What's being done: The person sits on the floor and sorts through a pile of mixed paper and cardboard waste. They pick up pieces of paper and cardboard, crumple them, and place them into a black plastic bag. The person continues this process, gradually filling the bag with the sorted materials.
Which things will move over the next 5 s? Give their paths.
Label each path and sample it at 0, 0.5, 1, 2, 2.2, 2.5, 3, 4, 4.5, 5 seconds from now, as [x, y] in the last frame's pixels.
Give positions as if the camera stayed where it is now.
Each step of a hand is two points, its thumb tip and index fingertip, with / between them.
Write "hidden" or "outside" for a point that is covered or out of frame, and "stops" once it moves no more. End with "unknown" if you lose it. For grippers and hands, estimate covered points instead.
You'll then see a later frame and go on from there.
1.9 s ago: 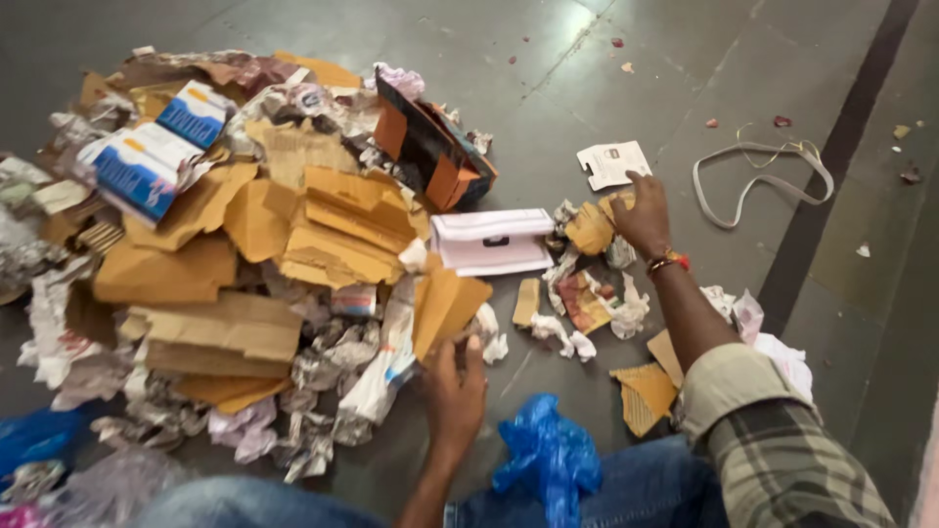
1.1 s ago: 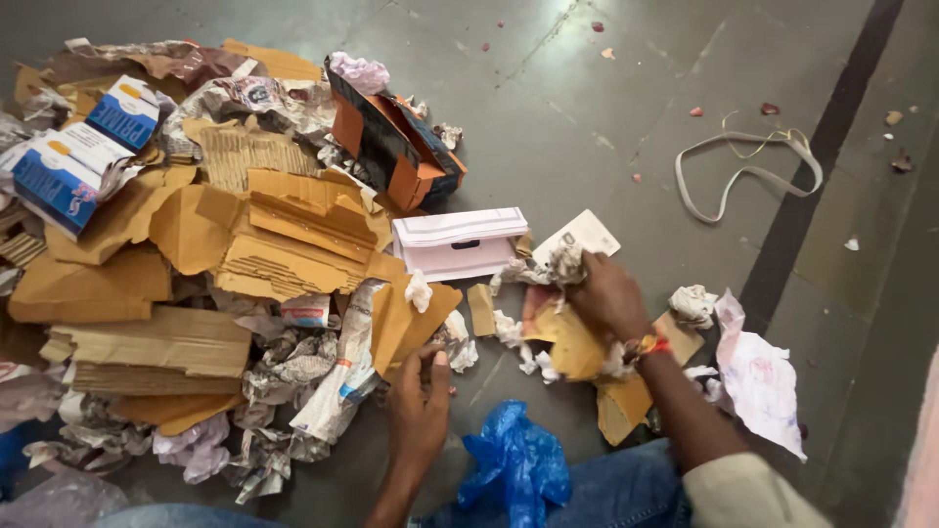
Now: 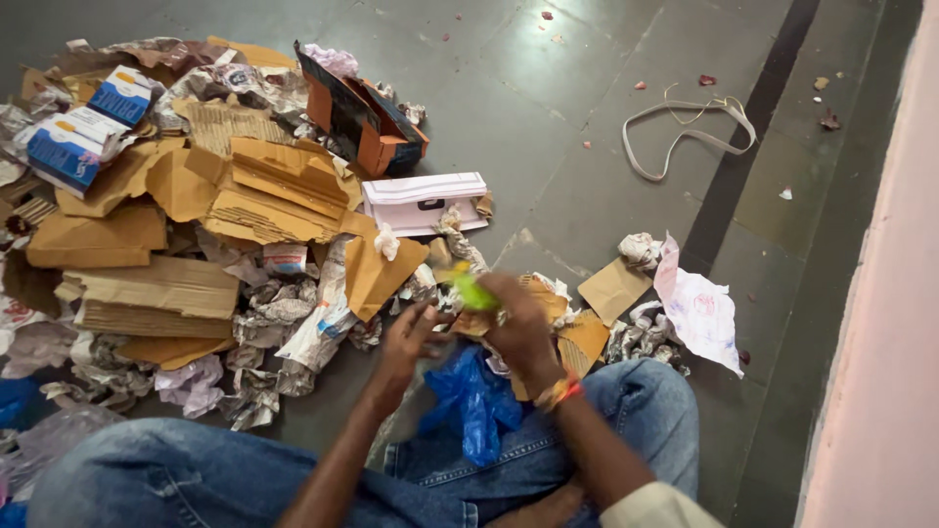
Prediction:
white printed card: [469, 290] [456, 349] [163, 213] [4, 156] stops
blue plastic bag: [472, 400] [472, 400] [472, 400] [472, 400] [472, 400] [472, 400] [472, 400] [457, 439] [473, 439] [430, 483]
maroon and yellow paper wrapper: [472, 321] [484, 333] [495, 344] [491, 348] [486, 344] [478, 329] [268, 256] [48, 259] stops
twisted newspaper strip: [462, 245] [462, 245] [502, 275] [219, 236] [160, 213] stops
small cardboard strip: [439, 255] [439, 255] [439, 255] [439, 255] [439, 255] [439, 255] [439, 255] [439, 255] [457, 284] [438, 347]
crumpled white paper scraps: [454, 311] [454, 311] [454, 311] [454, 311] [454, 311] [454, 311] [454, 311] [454, 311] [448, 300] [437, 365]
left hand: [432, 314]/[440, 306] [447, 347]/[435, 328] [189, 272]/[162, 242] [268, 282]/[196, 273] [269, 295]/[193, 284] [394, 343]/[385, 314] [304, 294]/[210, 271] [454, 411]/[448, 400] [462, 395]/[456, 374] [459, 371]/[444, 337]
right hand: [474, 303]/[481, 279] [450, 370]/[448, 348] [503, 321]/[510, 295] [479, 352]/[485, 319] [490, 354]/[503, 308] [489, 338]/[494, 317] [445, 367]/[448, 327] [467, 358]/[453, 327] [457, 302]/[456, 278] [455, 385]/[459, 325]

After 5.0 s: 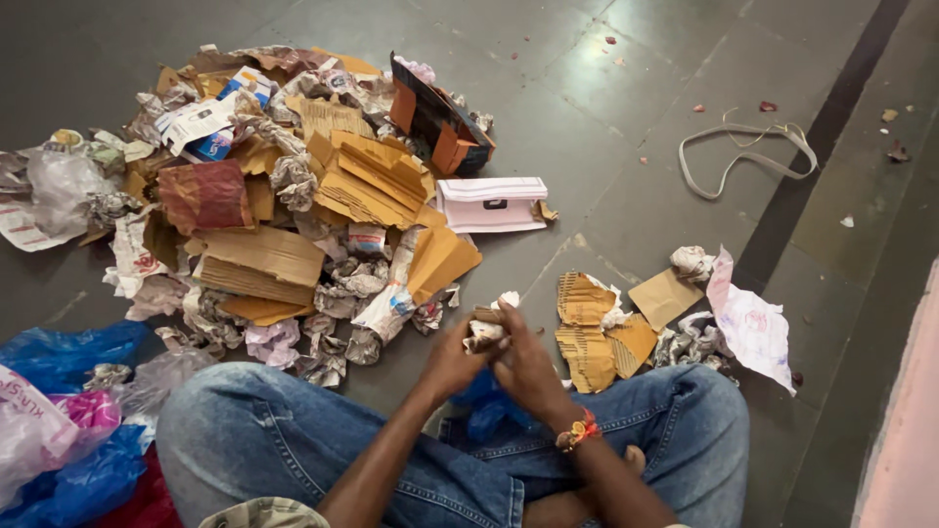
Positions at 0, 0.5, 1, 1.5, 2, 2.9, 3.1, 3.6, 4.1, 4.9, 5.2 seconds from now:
blue plastic bag: [489, 405] [489, 405] [489, 405] [489, 405] [489, 405] [489, 405] [489, 405] [475, 382] [487, 384] [479, 381] [487, 399]
long torn corrugated cardboard piece: [585, 331] [585, 331] [585, 331] [585, 331] [585, 331] [585, 331] [585, 331] [585, 331] [585, 331] [588, 301] [581, 303]
small cardboard strip: [487, 317] [256, 149] [186, 152] stops
crumpled white paper scraps: [484, 334] [304, 225] [333, 268] stops
twisted white tissue: hidden [501, 357] [511, 330] [374, 244] [290, 270] [313, 306] stops
small white tissue wad: [508, 301] [497, 299] [497, 299] [497, 299] [497, 299] [497, 299] [497, 299] [497, 299] [497, 300] [376, 175] [441, 223]
tiny white paper scrap: hidden hidden hidden [497, 345] [497, 345] [496, 327] [482, 332] [231, 229] [259, 250] stops
left hand: [503, 342]/[491, 314] [360, 240]/[323, 224] [473, 322]/[459, 296] [387, 247]/[365, 230] [429, 307]/[421, 287] [489, 337]/[479, 313] [480, 335]/[479, 320] [327, 248]/[259, 228] [467, 344]/[474, 322] [472, 337]/[462, 321] [530, 391]/[524, 371]
right hand: [499, 354]/[507, 298] [493, 369]/[490, 334] [524, 328]/[525, 313] [498, 342]/[504, 314] [498, 358]/[498, 323] [503, 328]/[505, 319] [494, 333]/[487, 324] [474, 358]/[475, 351] [499, 326]/[499, 308] [542, 319]/[574, 274] [563, 328]/[581, 278]

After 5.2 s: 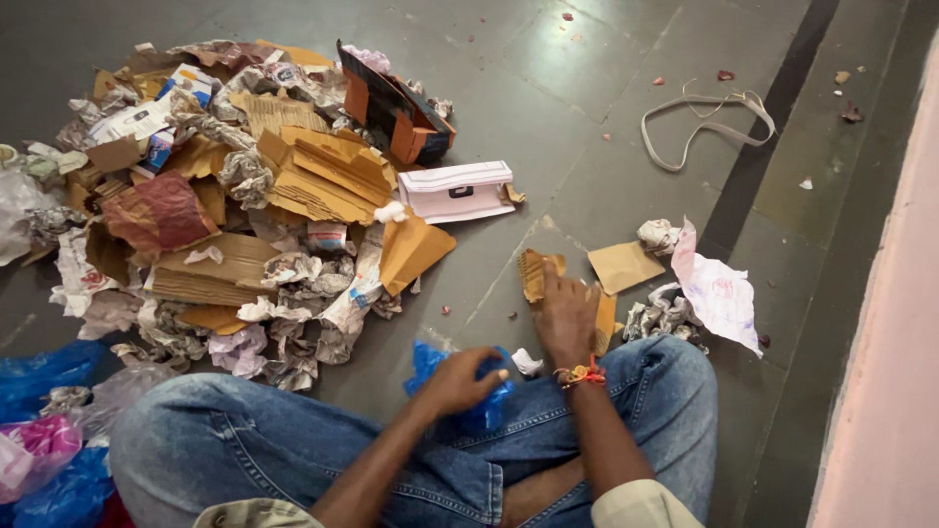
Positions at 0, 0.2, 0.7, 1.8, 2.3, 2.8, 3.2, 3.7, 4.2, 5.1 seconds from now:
blue plastic bag: [461, 387] [456, 365] [446, 360] [446, 360] [446, 360] [446, 360] [446, 360] [446, 360] [451, 358] [465, 356]
long torn corrugated cardboard piece: [544, 283] [534, 269] [445, 302] [259, 264] [284, 326] stops
triangular corrugated cardboard piece: [603, 321] [603, 321] [603, 321] [603, 321] [603, 321] [565, 293] [610, 282] [373, 144] [406, 170] [406, 170]
small folded newspaper packet: hidden hidden [540, 285] [538, 274] [489, 318] [497, 334] [501, 322] [313, 187] [476, 276] [476, 276]
small pinkish paper wad: [527, 362] [527, 362] hidden [526, 286] [487, 283] [487, 283] [487, 283] [487, 283] [522, 237] [489, 233]
left hand: [504, 375]/[498, 355] [499, 345]/[492, 321] [474, 320]/[463, 286] [401, 258]/[409, 258] [473, 316]/[460, 283] [486, 357]/[503, 322] [491, 327]/[492, 319] [393, 258]/[376, 230] [464, 330]/[455, 302] [500, 339]/[502, 306]
right hand: [535, 309]/[549, 258] [534, 300]/[549, 253] [467, 348]/[488, 284] [531, 297]/[538, 269] [520, 295]/[525, 278] [567, 329]/[577, 281] [599, 285]/[626, 279] [484, 253]/[491, 227] [521, 241]/[542, 223] [646, 260]/[653, 246]

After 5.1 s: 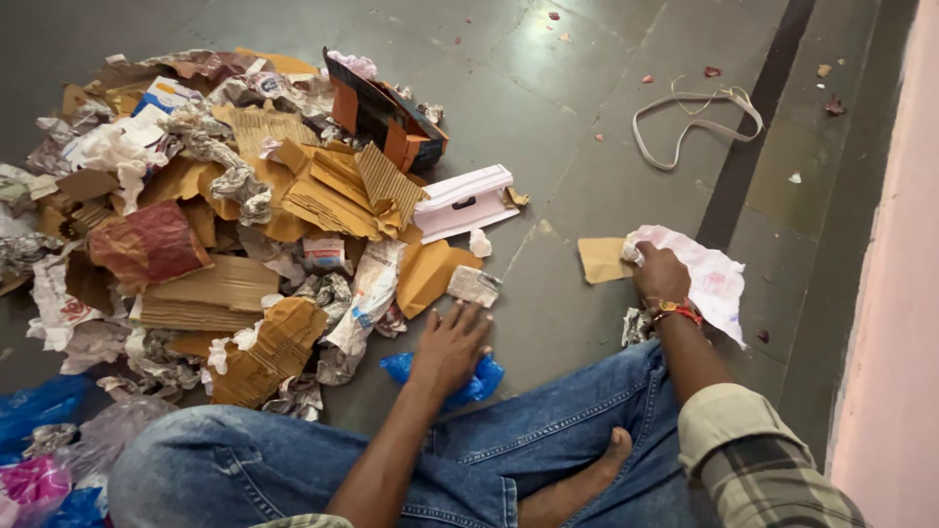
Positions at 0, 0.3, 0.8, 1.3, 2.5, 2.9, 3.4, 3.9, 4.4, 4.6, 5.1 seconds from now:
blue plastic bag: [455, 375] [455, 375] [459, 368] [477, 401] [469, 372] stops
pale pink paper sheet: [701, 276] [666, 270] [404, 120] [391, 241] stops
flat tan cardboard rectangle: [605, 260] [605, 260] [605, 260] [605, 260] [605, 260] [605, 260] [605, 260] [605, 260] [605, 260] [546, 279] [475, 206]
crumpled newspaper wad: [640, 324] [640, 324] [640, 324] [630, 327] [242, 307] [227, 322] stops
crumpled paper ball: [637, 251] [622, 230] [270, 217] hidden hidden hidden hidden hidden hidden hidden hidden
small folded newspaper packet: [472, 286] [438, 272] [446, 277] [455, 284] stops
small yellow-brown cardboard scrap: hidden hidden [676, 294] [676, 294] [676, 294] [645, 265] [619, 259] [619, 259] [587, 262] [579, 262] [472, 243]
left hand: [490, 351]/[490, 316] [472, 323]/[457, 293] [468, 352]/[454, 333] [489, 361]/[482, 340] [457, 324]/[450, 309] [462, 318]/[455, 303] [465, 320]/[459, 306] [453, 316]/[446, 306] stops
right hand: [633, 261]/[639, 246] [630, 244]/[633, 225] [364, 232]/[365, 147] [591, 313]/[598, 244] [515, 254]/[544, 219] [561, 269]/[609, 248] [549, 267]/[548, 259] [519, 216]/[533, 207] [560, 281]/[590, 257] [571, 278]/[584, 269] [499, 232]/[513, 209]

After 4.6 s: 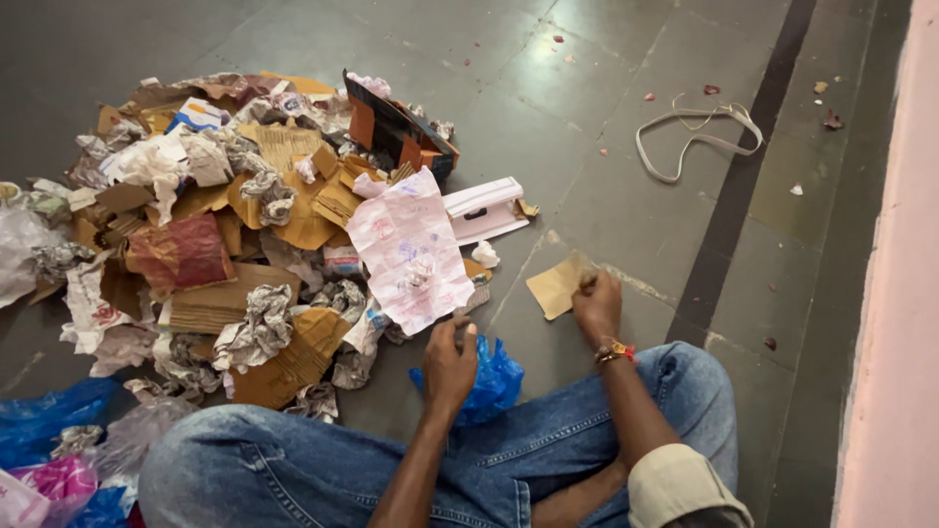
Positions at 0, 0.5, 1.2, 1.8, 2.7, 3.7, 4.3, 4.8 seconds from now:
blue plastic bag: [484, 380] [484, 380] [484, 380] [484, 380] [484, 380] [442, 389] outside outside
white strap loop: [698, 144] [698, 144] [698, 144] [698, 144] [292, 301] outside outside outside
flat tan cardboard rectangle: [559, 286] [493, 217] [451, 221] stops
small yellow-brown cardboard scrap: [585, 274] [484, 254] [426, 277] stops
left hand: [470, 326]/[466, 318] [468, 320]/[466, 315] [480, 325]/[465, 304] [487, 324]/[476, 297] [421, 330]/[423, 320] outside outside outside
right hand: [577, 290]/[589, 281] [510, 243]/[523, 222] [618, 237]/[631, 222] [615, 175]/[644, 151] [449, 365]/[433, 354] [462, 384]/[453, 370] outside outside

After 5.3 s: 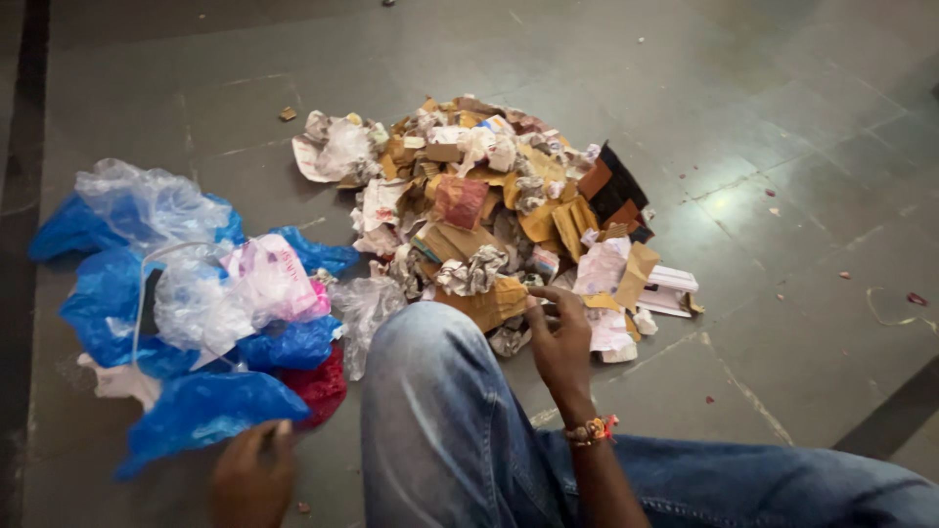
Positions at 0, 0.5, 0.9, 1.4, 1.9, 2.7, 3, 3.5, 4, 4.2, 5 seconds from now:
clear crumpled plastic bag: [367, 311] [373, 322] [315, 370] [365, 334] stops
blue plastic bag: [314, 252] [314, 252] [314, 252] [337, 257] [313, 274] [303, 268] stops
pink and white printed plastic bag: [274, 279] [274, 279] [274, 279] [274, 279] [261, 303] [252, 301] stops
left hand: [284, 428]/[275, 426] [366, 347]/[378, 320] [300, 390]/[297, 376] [375, 307]/[369, 269] [340, 316]/[326, 295] [417, 216]/[405, 200] [415, 327]/[409, 314] [395, 439]/[381, 420] [303, 376]/[283, 353] [234, 337]/[207, 315] outside
right hand: [530, 301]/[532, 293] [472, 315]/[475, 306] [478, 314]/[480, 308] [493, 310]/[495, 304] [504, 306]/[505, 301] [533, 307]/[533, 297] [629, 323]/[626, 300] [616, 356]/[622, 329] [519, 348]/[516, 303] [541, 301]/[538, 269] [452, 393]/[425, 380]

